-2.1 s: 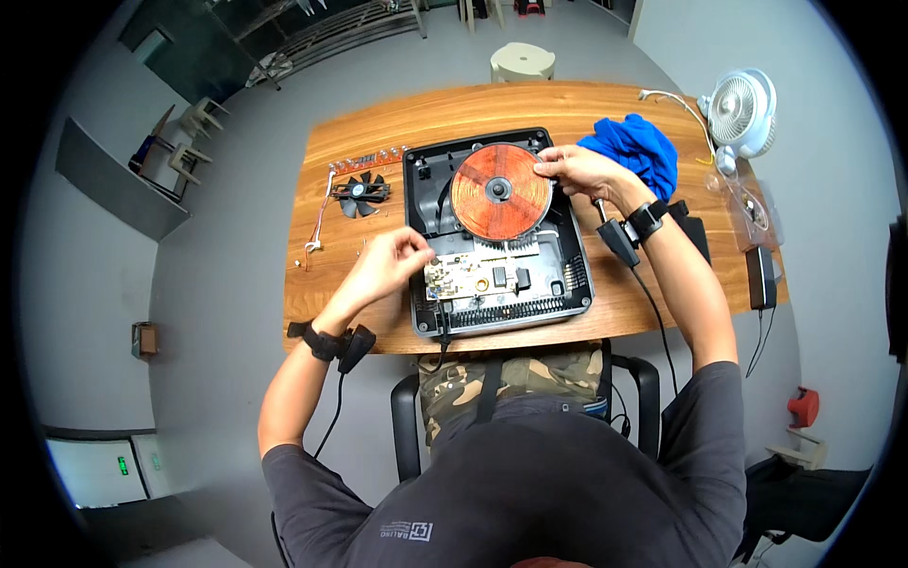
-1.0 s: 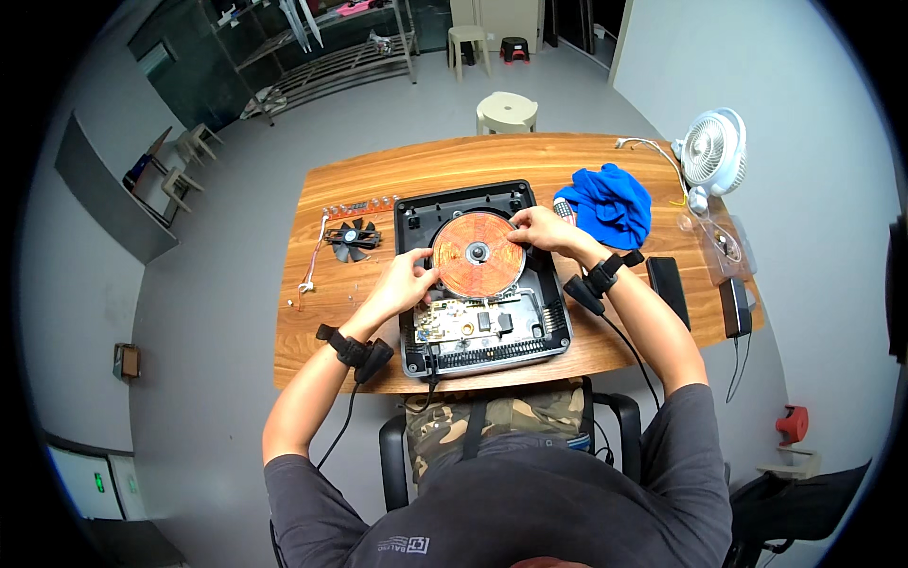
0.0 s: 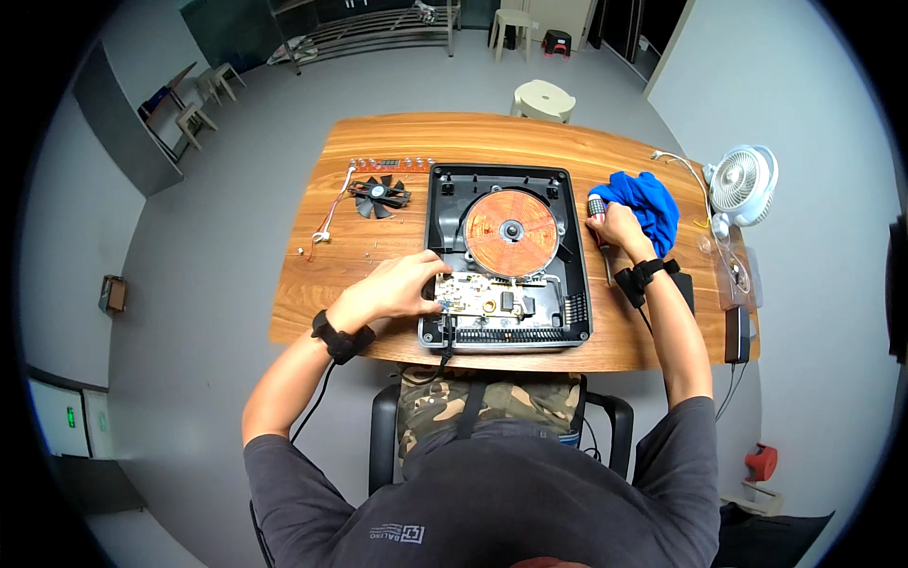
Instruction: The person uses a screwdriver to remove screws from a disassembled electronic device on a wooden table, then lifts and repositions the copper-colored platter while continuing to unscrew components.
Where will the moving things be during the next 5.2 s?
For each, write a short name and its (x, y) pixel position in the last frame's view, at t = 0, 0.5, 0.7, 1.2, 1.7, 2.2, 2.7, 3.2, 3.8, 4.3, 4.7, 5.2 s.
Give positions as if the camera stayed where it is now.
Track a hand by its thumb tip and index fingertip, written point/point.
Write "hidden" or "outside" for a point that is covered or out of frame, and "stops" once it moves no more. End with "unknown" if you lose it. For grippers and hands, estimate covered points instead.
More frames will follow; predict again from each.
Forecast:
red and white screwdriver: (599, 227) (607, 226) (620, 212) (566, 153) (421, 186) (428, 200) (438, 202) (442, 203) (452, 204) (470, 203) (483, 200) (486, 200)
left hand: (436, 307)/(446, 270) (437, 309)/(455, 267) (440, 303)/(452, 267) (358, 264)/(358, 258) (369, 276)/(363, 269) (367, 274)/(369, 267) (362, 270)/(366, 263) (360, 270)/(360, 260) (355, 272)/(356, 269) (352, 264)/(347, 265) (349, 266)/(352, 263) (350, 271)/(355, 268)
right hand: (588, 221)/(607, 220) (601, 212)/(613, 221) (613, 196)/(624, 200) (559, 147)/(564, 135) (421, 190)/(432, 165) (425, 209)/(434, 188) (427, 213)/(435, 185) (429, 214)/(439, 187) (434, 216)/(444, 190) (447, 217)/(455, 190) (456, 213)/(468, 194) (458, 211)/(469, 188)

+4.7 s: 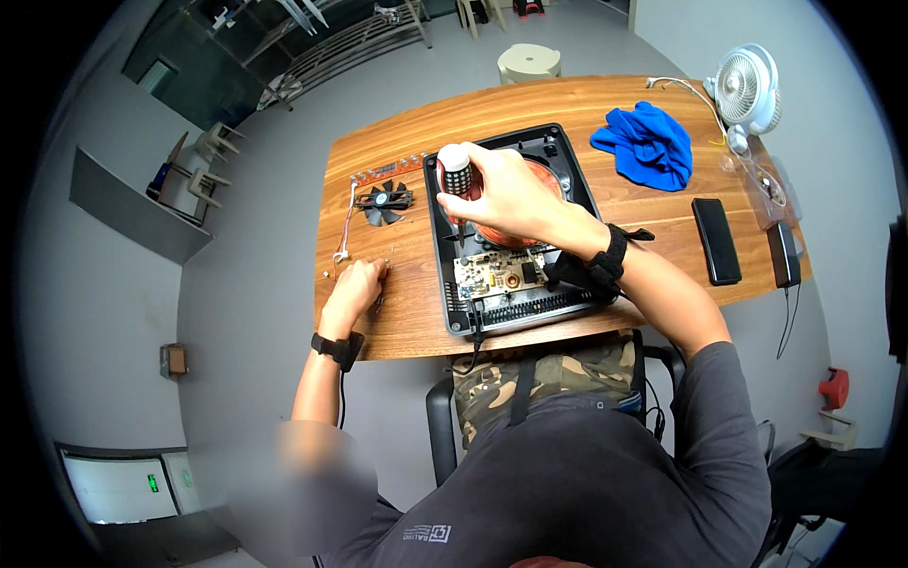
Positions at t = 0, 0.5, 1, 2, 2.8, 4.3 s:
red and white screwdriver: (455, 180) (459, 179) (461, 181) (489, 163) (490, 167) (522, 173)
small metal screw: hidden hidden hidden (446, 233) (453, 235) (481, 240)
left hand: (375, 277)/(378, 273) (377, 281)/(381, 277) (376, 280)/(376, 278) (444, 234)/(445, 230) (452, 241)/(451, 227) (462, 304)/(464, 258)
right hand: (443, 200)/(451, 178) (444, 197)/(451, 172) (447, 200)/(449, 168) (480, 171)/(489, 157) (477, 180)/(487, 159) (509, 185)/(521, 163)

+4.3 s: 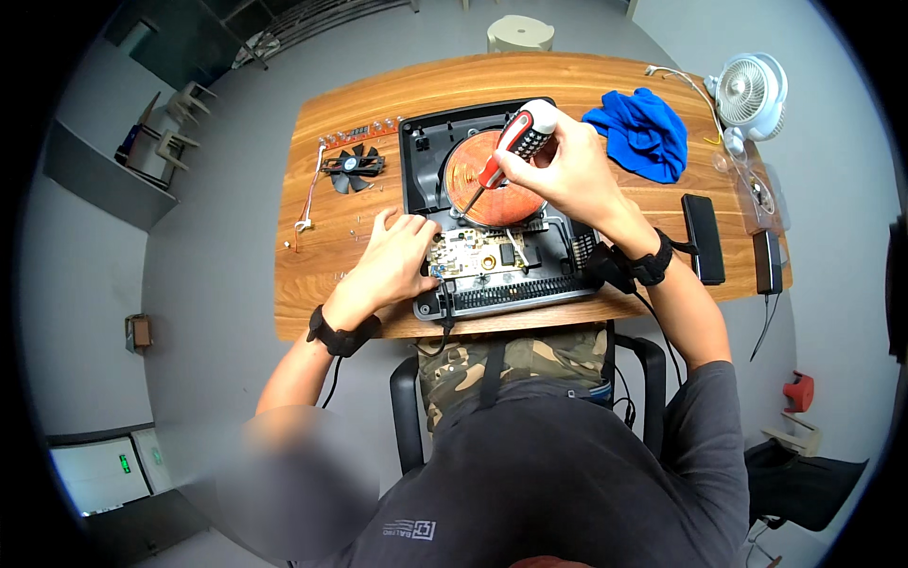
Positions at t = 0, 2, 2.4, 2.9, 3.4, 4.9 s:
red and white screwdriver: (512, 146) (521, 142) (507, 149) (502, 158) (498, 155) (466, 208)
beige main circuit board: (481, 253) (499, 253) (499, 252) (503, 248) (504, 243) (498, 252)
left hand: (431, 283)/(436, 234) (467, 282)/(468, 222) (443, 278)/(451, 212) (452, 276)/(460, 214) stops
right hand: (496, 159)/(512, 135) (502, 159)/(514, 134) (490, 168)/(504, 146) (487, 170)/(500, 146) (485, 169)/(497, 148) (459, 230)/(465, 200)

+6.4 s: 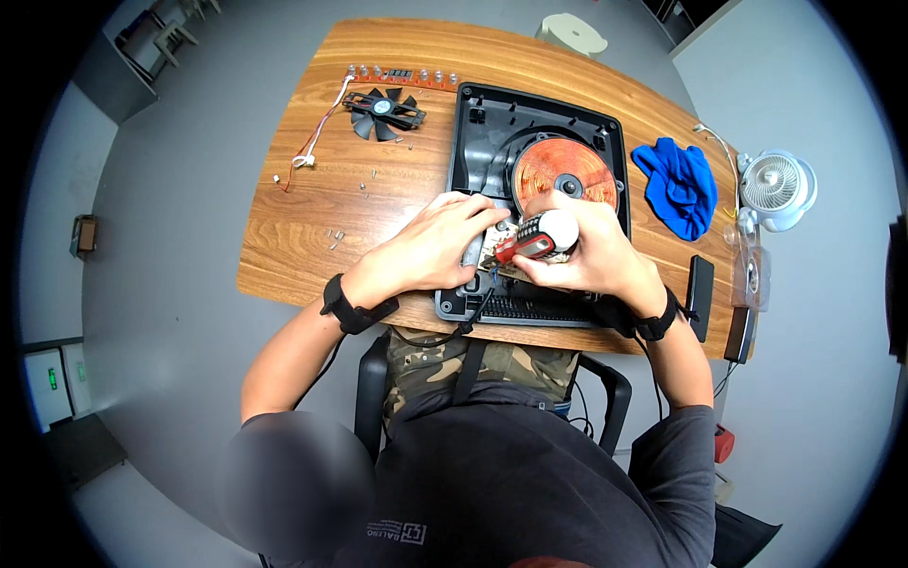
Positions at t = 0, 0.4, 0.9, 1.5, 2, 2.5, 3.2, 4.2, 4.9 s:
red and white screwdriver: (531, 240) (539, 248) (532, 248) (504, 248) (519, 232) (508, 237) (505, 238) (508, 237) (520, 235)
beige main circuit board: (531, 257) (534, 257) (533, 258) (531, 259) (534, 264) (533, 261) (534, 262) (532, 276) (529, 264)
right hand: (517, 263)/(528, 222) (526, 271)/(534, 226) (521, 272)/(527, 231) (510, 270)/(502, 219) (504, 246)/(536, 204) (507, 226)/(524, 199) (498, 234)/(516, 205) (508, 241)/(525, 212) (517, 240)/(530, 204)

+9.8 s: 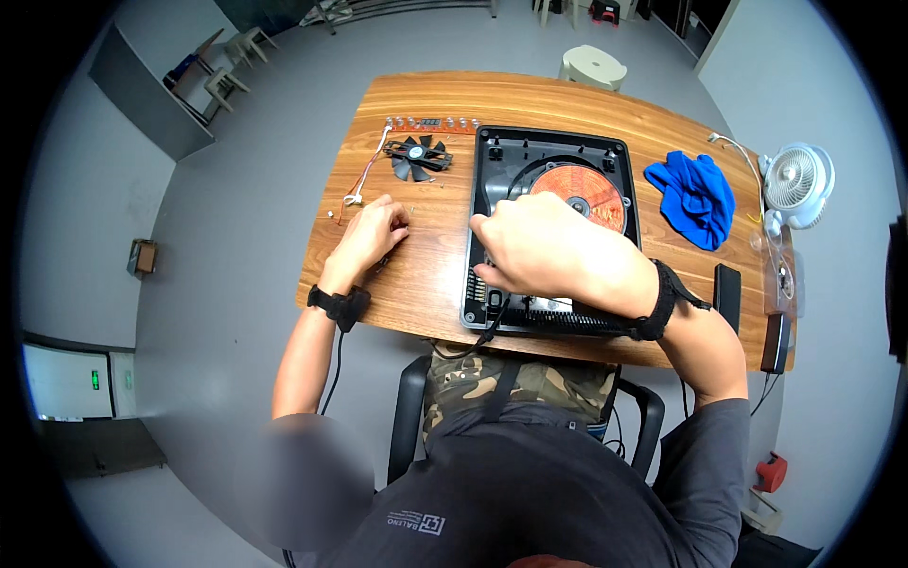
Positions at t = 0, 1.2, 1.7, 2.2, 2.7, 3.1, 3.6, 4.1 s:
red and white screwdriver: hidden (505, 239) (554, 192) (560, 192) (560, 192) (561, 193) (569, 192) (573, 193)
small metal screw: hidden (461, 235) (474, 216) (481, 214) stops
left hand: (404, 231)/(401, 222) (450, 239)/(452, 232) (470, 225)/(477, 222) (475, 216)/(478, 212) (475, 220)/(478, 212) (474, 219)/(478, 212) (477, 225)/(479, 210) (475, 227)/(476, 210)
right hand: (486, 266)/(501, 234) (494, 250)/(521, 221) (560, 185)/(581, 174) (565, 189)/(583, 175) (565, 190)/(581, 175) (569, 186)/(584, 178) (575, 183)/(590, 180) (579, 180)/(593, 180)

